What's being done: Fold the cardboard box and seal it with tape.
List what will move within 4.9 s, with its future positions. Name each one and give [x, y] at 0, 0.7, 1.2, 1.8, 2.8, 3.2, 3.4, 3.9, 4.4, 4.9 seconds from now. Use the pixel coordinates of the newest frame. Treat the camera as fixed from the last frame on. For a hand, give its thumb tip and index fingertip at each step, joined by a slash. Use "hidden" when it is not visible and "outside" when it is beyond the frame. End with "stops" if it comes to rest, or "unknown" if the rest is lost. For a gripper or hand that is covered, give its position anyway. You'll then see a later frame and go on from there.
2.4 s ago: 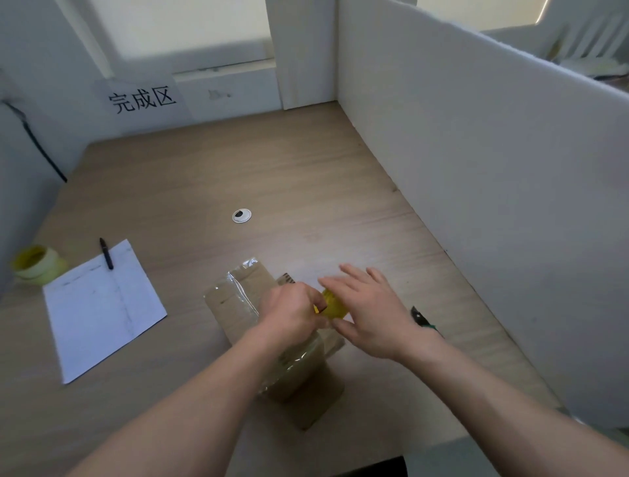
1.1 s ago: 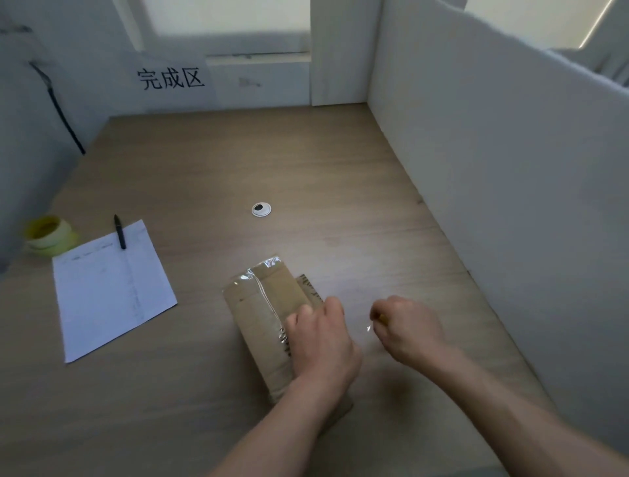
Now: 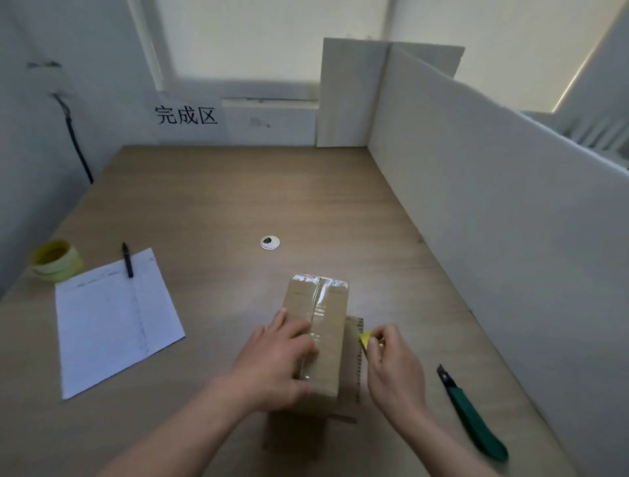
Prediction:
small narrow cardboard box: [317, 344] [319, 346] [321, 343] [319, 349] [308, 333] [310, 330] [309, 333] [309, 345] [305, 314] [327, 308]
yellow-core roll of clear tape: [369, 343] [391, 328] [409, 355] [430, 431] [415, 415] stops
left hand: [324, 382]/[316, 343] [334, 370]/[328, 327] [337, 383]/[325, 342] [335, 372]/[328, 332] [331, 366]/[329, 341] [332, 363]/[330, 338] [334, 361]/[328, 339] [290, 343]/[272, 317] [263, 289]/[282, 311] [309, 327]/[285, 308]
right hand: [373, 334]/[372, 343] [395, 312]/[394, 318] [401, 361]/[419, 361] [411, 457]/[423, 447] [338, 280]/[332, 282] [341, 267]/[346, 282] [304, 273]/[319, 294] [327, 333]/[328, 331] [365, 286]/[337, 298] [350, 293]/[344, 294]

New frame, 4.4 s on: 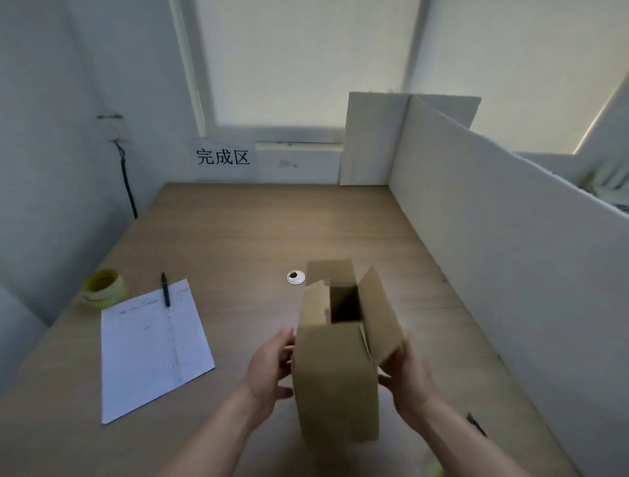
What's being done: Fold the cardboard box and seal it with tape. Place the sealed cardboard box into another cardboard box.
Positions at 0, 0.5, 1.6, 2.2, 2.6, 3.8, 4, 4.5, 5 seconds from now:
small narrow cardboard box: [339, 354] [349, 360] [405, 260] [415, 249] stops
left hand: [297, 326]/[313, 349] [337, 365]/[312, 344] [394, 234]/[392, 240] [378, 240]/[374, 241] [191, 329]/[183, 339] unknown
right hand: [393, 327]/[366, 338] [377, 333]/[371, 334] [439, 231]/[435, 235] [410, 221]/[407, 205] [258, 305]/[258, 284] unknown

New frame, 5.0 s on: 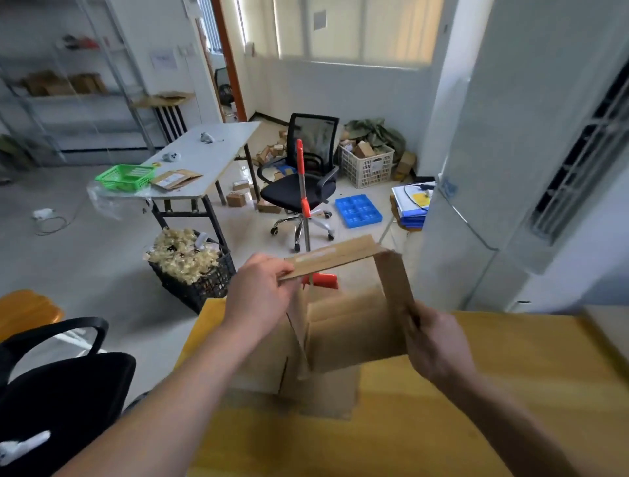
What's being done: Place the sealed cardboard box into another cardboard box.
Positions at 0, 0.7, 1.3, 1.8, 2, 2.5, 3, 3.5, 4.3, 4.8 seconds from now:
wider cardboard box with printed flaps: [346, 307] [583, 415] [575, 415] [550, 438] [570, 429] outside outside outside outside outside
left hand: [299, 276]/[297, 269] [526, 328]/[530, 339] [541, 326]/[542, 346] [531, 398]/[512, 366] [545, 382]/[538, 348] outside outside outside outside unknown
right hand: [402, 309]/[398, 319] outside outside [615, 438]/outside outside unknown

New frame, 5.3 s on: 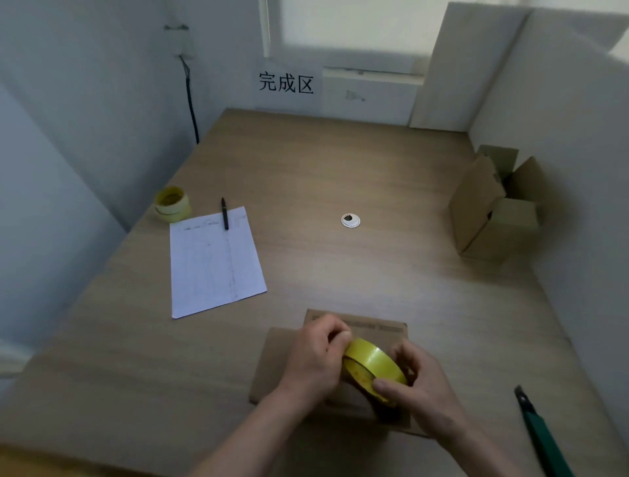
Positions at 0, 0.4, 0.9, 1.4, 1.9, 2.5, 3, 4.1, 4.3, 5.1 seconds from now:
wider cardboard box with printed flaps: [346, 369] [346, 369] [346, 369] [348, 362] [352, 365] [359, 366] [368, 353] [387, 347] [386, 348] [385, 355]
yellow-core roll of clear tape: [374, 370] [367, 360] [351, 350] [349, 348] [380, 351] [425, 370] [431, 435] [384, 426] [380, 435] [380, 446]
left hand: [344, 327]/[346, 335] [313, 331]/[318, 340] [291, 341]/[295, 349] [291, 342]/[282, 329] [314, 335]/[322, 316] [316, 338]/[325, 317] [332, 300]/[328, 308] [401, 435]/[366, 407] [394, 433]/[370, 402] [384, 406]/[384, 411]
right hand: [372, 384]/[391, 369] [373, 371]/[383, 360] [365, 360]/[374, 344] [368, 356]/[368, 339] [396, 341]/[391, 341] [404, 348]/[409, 327] [389, 376]/[410, 330] [383, 349]/[405, 302] [383, 348]/[405, 301] [549, 471]/[554, 454]

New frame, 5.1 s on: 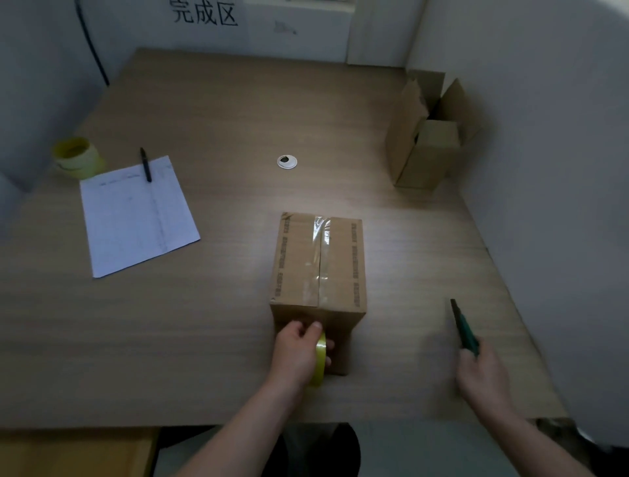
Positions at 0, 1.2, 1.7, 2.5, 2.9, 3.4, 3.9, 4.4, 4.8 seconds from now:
yellow-core roll of clear tape: [317, 359] [312, 356] [314, 359] [323, 344] [340, 348] [340, 319] [341, 361] [382, 312] [375, 308]
green utility knife: [466, 332] [433, 331] [442, 338] stops
left hand: [317, 322]/[319, 327] [312, 318]/[319, 326] [310, 320]/[318, 330] [316, 312]/[332, 306] [324, 321]/[337, 298] [292, 287]/[315, 302] [295, 325]/[293, 347] [270, 294]/[258, 322] [271, 292]/[270, 304]
right hand: [463, 353]/[469, 340] [436, 350]/[445, 331] [310, 313]/[314, 283] [311, 352]/[325, 294] [338, 313]/[330, 317] [329, 306]/[331, 311] [341, 369]/[337, 310] [357, 301]/[372, 274] [353, 295]/[365, 263]

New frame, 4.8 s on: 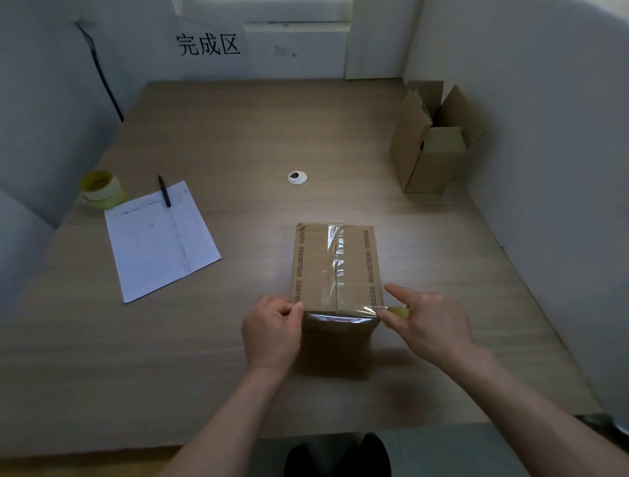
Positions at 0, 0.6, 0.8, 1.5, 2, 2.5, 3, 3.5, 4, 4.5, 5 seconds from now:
yellow-core roll of clear tape: [399, 314] [393, 315] [394, 316] [396, 310] [403, 310] [408, 303] [413, 290] [418, 291] [418, 289] [418, 279] [420, 277]
green utility knife: [469, 339] [469, 339] [469, 339] [469, 339] [469, 339] [469, 339] [472, 338] [475, 337] [432, 346] [451, 345] [452, 308]
left hand: [298, 305]/[298, 316] [298, 302]/[286, 313] [298, 298]/[285, 286] [323, 283]/[327, 269] [325, 302]/[341, 279] [400, 314]/[419, 267] [407, 302]/[406, 292] [402, 300]/[404, 289] [404, 300]/[404, 288] [403, 289]/[403, 281] [407, 285]/[407, 275]
right hand: [378, 302]/[386, 271] [371, 303]/[377, 273] [372, 312]/[379, 283] [377, 323]/[381, 290] [393, 314]/[376, 283] [416, 315]/[418, 311] [405, 302]/[414, 296] [480, 358]/[475, 339] [441, 361]/[440, 343] [449, 362]/[459, 347] [436, 310]/[458, 281]

